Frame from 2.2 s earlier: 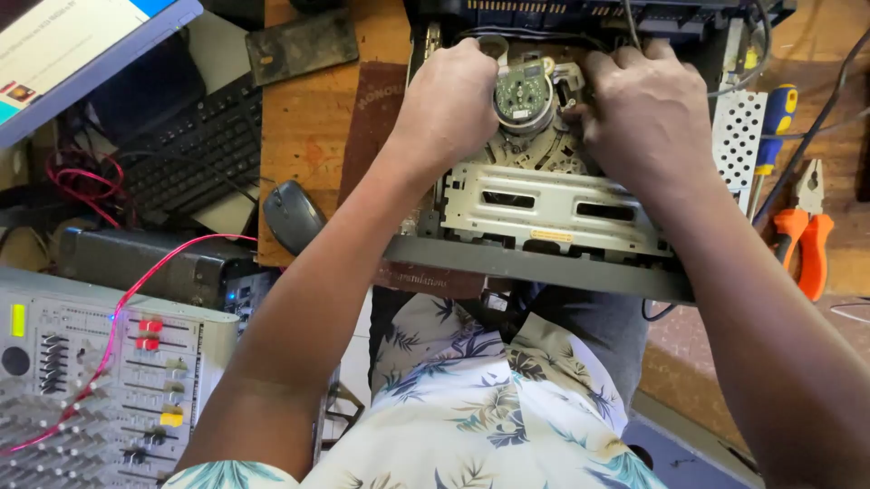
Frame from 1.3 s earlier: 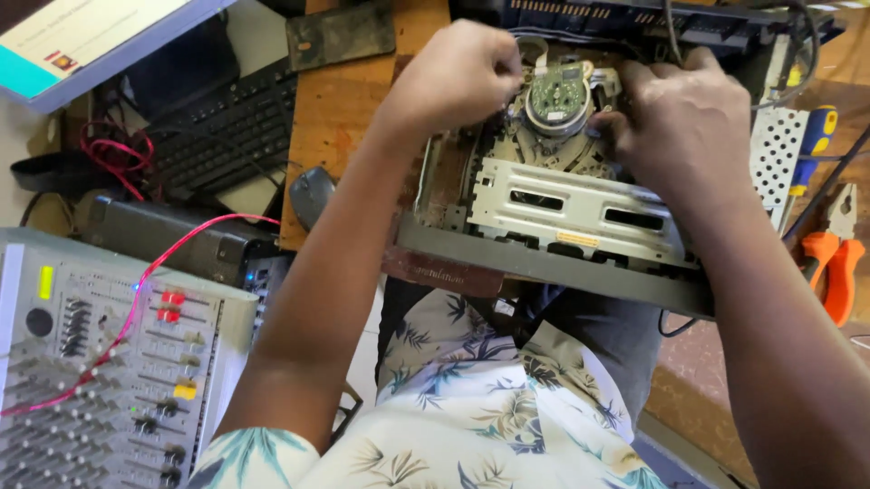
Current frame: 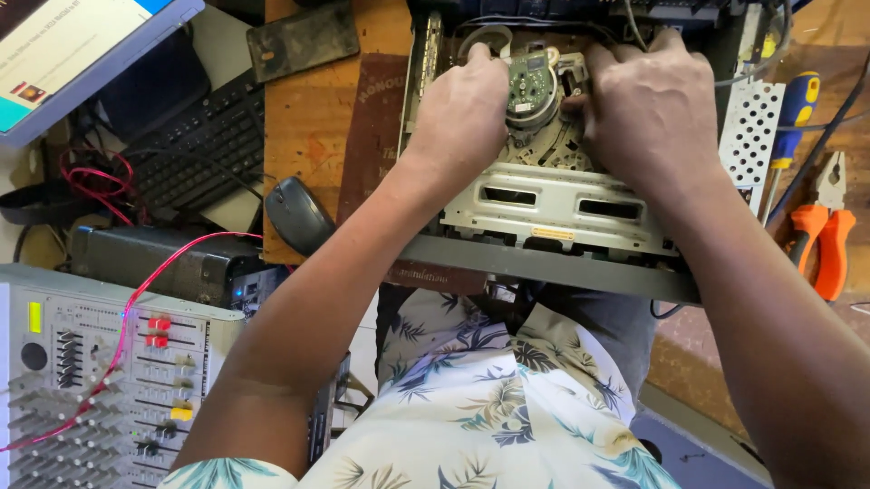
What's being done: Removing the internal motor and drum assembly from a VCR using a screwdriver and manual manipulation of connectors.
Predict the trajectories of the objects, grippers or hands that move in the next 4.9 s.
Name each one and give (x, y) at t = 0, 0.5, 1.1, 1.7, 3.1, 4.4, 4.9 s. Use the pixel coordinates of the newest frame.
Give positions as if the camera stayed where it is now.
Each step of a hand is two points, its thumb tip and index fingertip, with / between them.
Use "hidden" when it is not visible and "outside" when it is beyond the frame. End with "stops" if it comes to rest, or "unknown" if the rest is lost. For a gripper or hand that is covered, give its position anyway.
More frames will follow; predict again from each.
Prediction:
left hand: (466, 106)/(493, 102) (471, 117)/(491, 88) (463, 112)/(491, 90) (460, 110)/(485, 89) (488, 130)/(491, 124) (463, 108)/(485, 82) (466, 106)/(489, 80)
right hand: (570, 98)/(601, 72) (563, 110)/(590, 57) (568, 106)/(592, 55) (568, 104)/(601, 72) (549, 138)/(568, 111) (568, 106)/(584, 79) (566, 104)/(582, 82)

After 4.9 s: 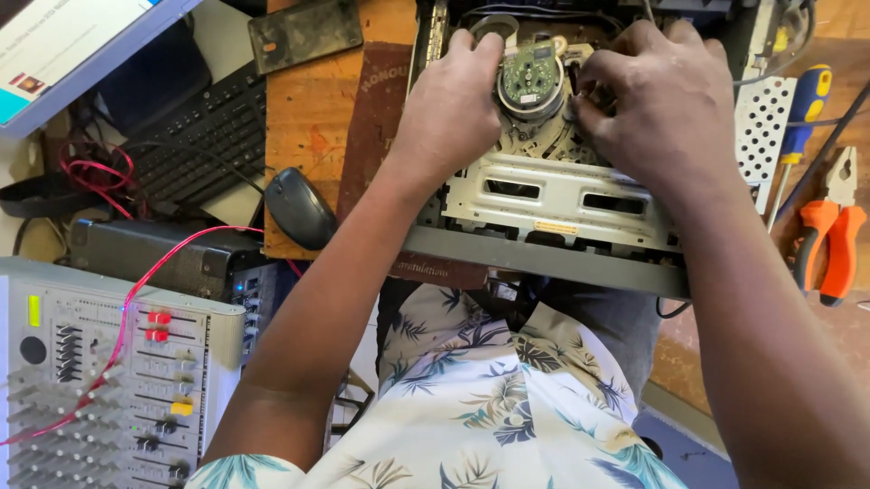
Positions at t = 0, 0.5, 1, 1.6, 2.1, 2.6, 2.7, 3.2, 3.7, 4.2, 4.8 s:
left hand: (468, 99)/(491, 73) (468, 95)/(493, 72) (476, 93)/(486, 89) (433, 80)/(467, 76) (430, 59)/(464, 56) (445, 17)/(474, 42) (455, 39)/(489, 46) (479, 110)/(477, 101) (462, 104)/(489, 82) (455, 98)/(482, 91) (453, 98)/(481, 97)
right hand: (570, 98)/(586, 75) (571, 94)/(577, 52) (572, 95)/(597, 60) (571, 96)/(597, 33) (572, 98)/(599, 37) (574, 100)/(593, 42) (574, 99)/(593, 39) (573, 100)/(589, 31) (569, 107)/(585, 36) (576, 98)/(600, 54) (574, 90)/(605, 66)

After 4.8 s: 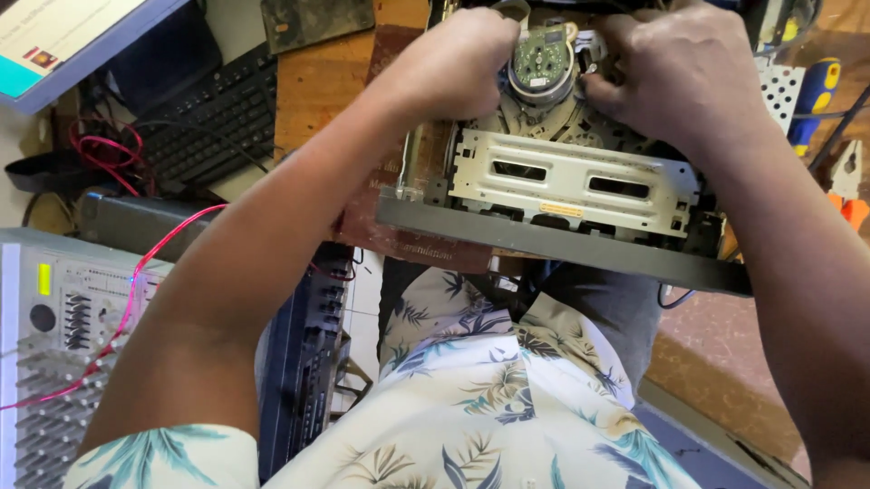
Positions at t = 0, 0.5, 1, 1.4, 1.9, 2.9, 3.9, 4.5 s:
left hand: (465, 81)/(493, 81) (482, 79)/(497, 73) (493, 78)/(501, 76) (484, 71)/(483, 76) (476, 64)/(474, 81) (494, 66)/(502, 71) (495, 69)/(486, 84) (485, 90)/(504, 79)
right hand: (586, 76)/(618, 53) (585, 79)/(601, 26) (581, 83)/(596, 22) (590, 83)/(605, 35) (591, 77)/(609, 28) (588, 82)/(615, 54) (605, 87)/(608, 51) (595, 91)/(595, 69)

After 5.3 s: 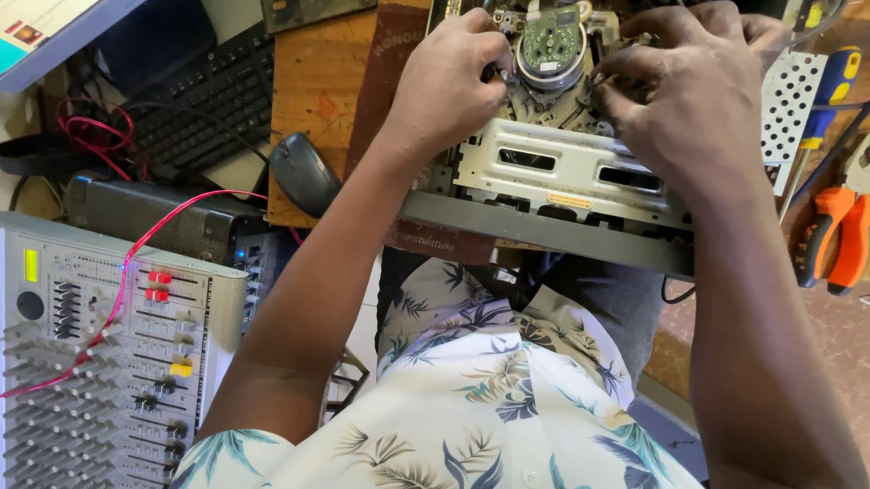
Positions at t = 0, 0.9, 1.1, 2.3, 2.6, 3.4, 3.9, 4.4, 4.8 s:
left hand: (492, 78)/(505, 71) (497, 79)/(506, 74) (499, 69)/(501, 70) (497, 74)/(511, 72) (496, 76)/(505, 86) (508, 89)/(514, 86) (505, 71)/(507, 75) (510, 54)/(534, 25) (518, 59)/(536, 24)
right hand: (589, 82)/(600, 67) (582, 81)/(596, 69) (582, 74)/(601, 56) (610, 102)/(575, 79) (615, 117)/(569, 86) (612, 92)/(578, 76) (640, 36)/(634, 24) (646, 86)/(589, 17) (642, 107)/outside

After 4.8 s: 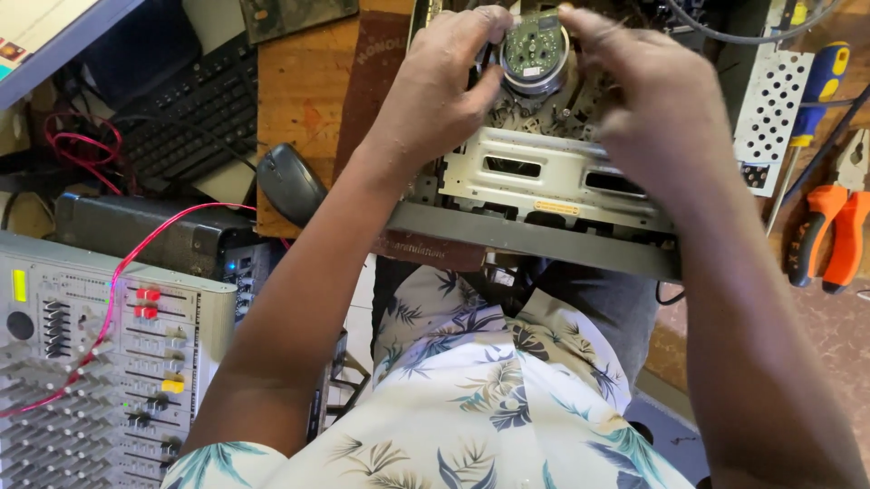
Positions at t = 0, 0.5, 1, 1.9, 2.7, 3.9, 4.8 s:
left hand: (499, 66)/(514, 31) (557, 85)/outside (533, 88)/outside (514, 80)/(544, 6) (516, 82)/(539, 1) (528, 55)/(536, 11) (533, 51)/(536, 14)
right hand: (625, 112)/(565, 4) (684, 92)/(638, 78) (686, 217)/(645, 193) (676, 221)/(628, 192) (668, 217)/(622, 178) (579, 89)/(584, 4) (567, 94)/(565, 21)

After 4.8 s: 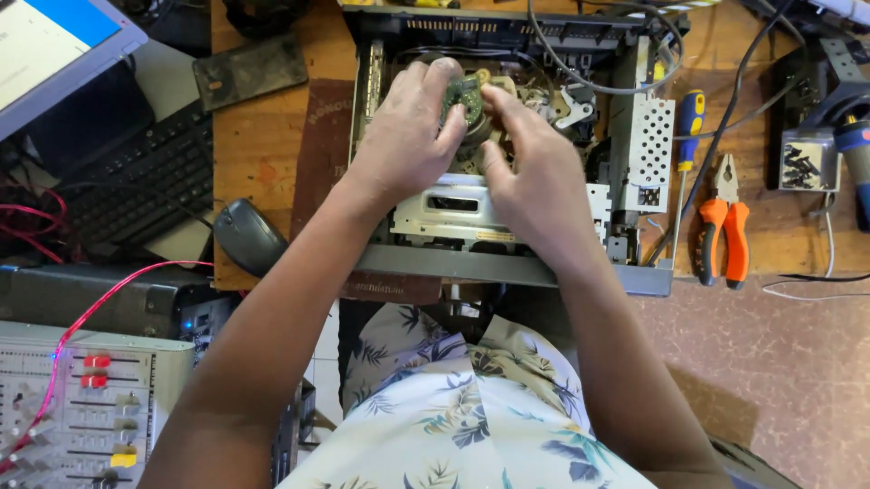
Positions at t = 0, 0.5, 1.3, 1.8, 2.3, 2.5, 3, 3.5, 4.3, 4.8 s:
left hand: (460, 107)/(460, 78) (462, 106)/(459, 76) (432, 76)/(437, 73) (417, 84)/(429, 74) (412, 81)/(421, 77) (411, 83)/(425, 79) (424, 90)/(438, 67) (424, 96)/(442, 71) (422, 102)/(450, 69) (433, 83)/(444, 72)
right hand: (491, 140)/(481, 84) (490, 137)/(486, 82) (488, 149)/(481, 84) (496, 151)/(483, 77) (495, 148)/(484, 73) (494, 147)/(482, 74) (507, 141)/(487, 83) (504, 156)/(488, 77) (496, 146)/(485, 79) (488, 156)/(478, 89)

